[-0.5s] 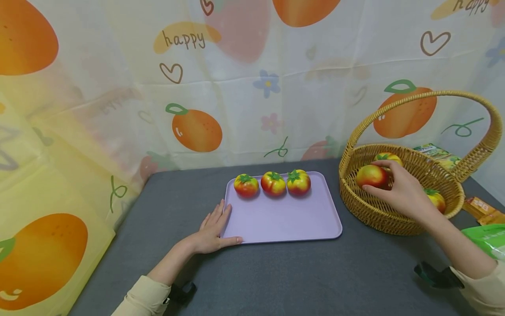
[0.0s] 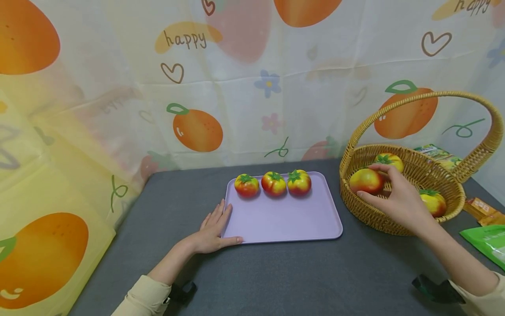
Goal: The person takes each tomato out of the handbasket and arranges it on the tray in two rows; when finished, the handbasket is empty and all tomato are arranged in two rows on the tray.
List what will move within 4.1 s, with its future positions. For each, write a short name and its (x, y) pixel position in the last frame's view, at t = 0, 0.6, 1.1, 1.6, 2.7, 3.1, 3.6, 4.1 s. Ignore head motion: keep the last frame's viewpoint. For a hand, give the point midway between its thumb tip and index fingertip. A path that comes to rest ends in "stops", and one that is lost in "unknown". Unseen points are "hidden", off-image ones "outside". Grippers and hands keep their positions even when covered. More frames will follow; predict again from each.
red-yellow tomato: (366, 182) (342, 189) (318, 195) (297, 199) (263, 212) (253, 213) (246, 215) (243, 215)
right hand: (359, 180) (335, 189) (311, 191) (288, 199) (255, 213) (244, 211) (237, 215) (235, 215)

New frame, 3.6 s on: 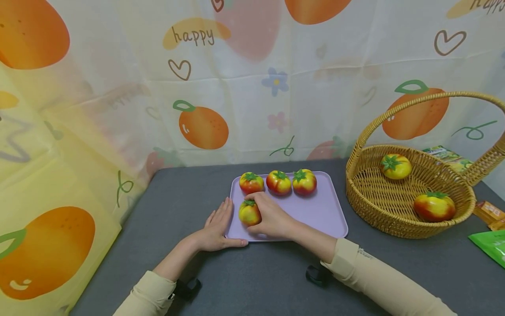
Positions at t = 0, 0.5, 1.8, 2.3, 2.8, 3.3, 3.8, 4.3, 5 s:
right hand: (242, 214) (239, 213) (237, 216) (247, 210) (267, 208) (288, 206) (305, 204) (327, 199) (356, 189)

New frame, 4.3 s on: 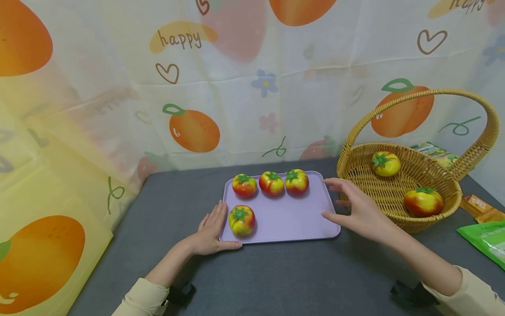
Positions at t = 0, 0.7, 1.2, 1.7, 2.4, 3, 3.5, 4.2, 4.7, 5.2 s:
red-yellow tomato: (423, 202) (423, 202) (423, 202) (423, 202) (419, 201) (418, 201) (404, 198) (389, 190) (378, 188) (366, 188)
right hand: (318, 198) (347, 188) (371, 185) (392, 182) (398, 191) (400, 197) (385, 196) (371, 185) (361, 183) (348, 184)

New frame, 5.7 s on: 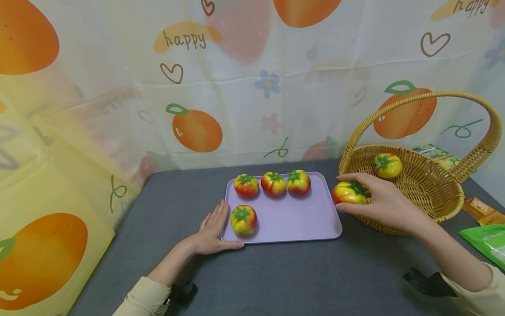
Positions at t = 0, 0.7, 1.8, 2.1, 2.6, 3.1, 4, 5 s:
red-yellow tomato: (350, 195) (322, 208) (284, 218) (279, 219) stops
right hand: (331, 192) (304, 207) (269, 217) (264, 218) (262, 219) (261, 220) (282, 212) (325, 191)

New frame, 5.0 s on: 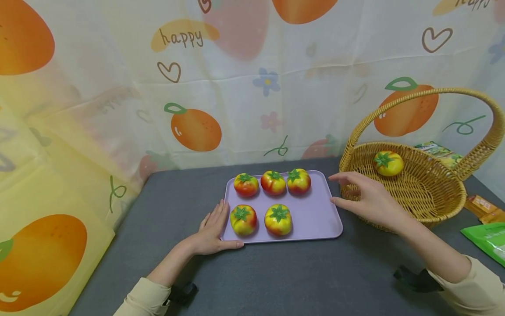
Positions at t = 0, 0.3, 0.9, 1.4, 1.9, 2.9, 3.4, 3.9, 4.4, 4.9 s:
red-yellow tomato: (388, 163) (388, 163) (388, 163) (388, 163) (389, 163) (387, 163) (388, 163) (388, 166) (387, 170) (381, 173)
right hand: (325, 190) (337, 183) (360, 174) (374, 167) (381, 164) (381, 162) (381, 163) (379, 164) (378, 169) (374, 173)

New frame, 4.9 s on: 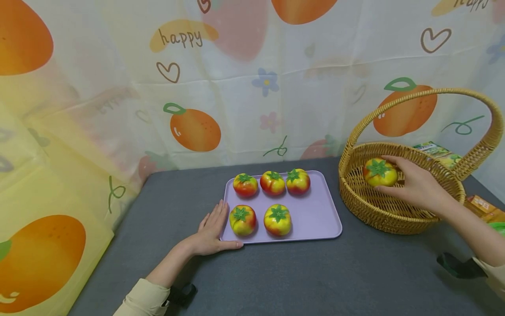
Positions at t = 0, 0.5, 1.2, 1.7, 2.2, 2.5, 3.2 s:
red-yellow tomato: (380, 173) (375, 178) (349, 187) (325, 201) (313, 213) stops
right hand: (373, 173) (367, 177) (341, 187) (318, 201) (307, 213) stops

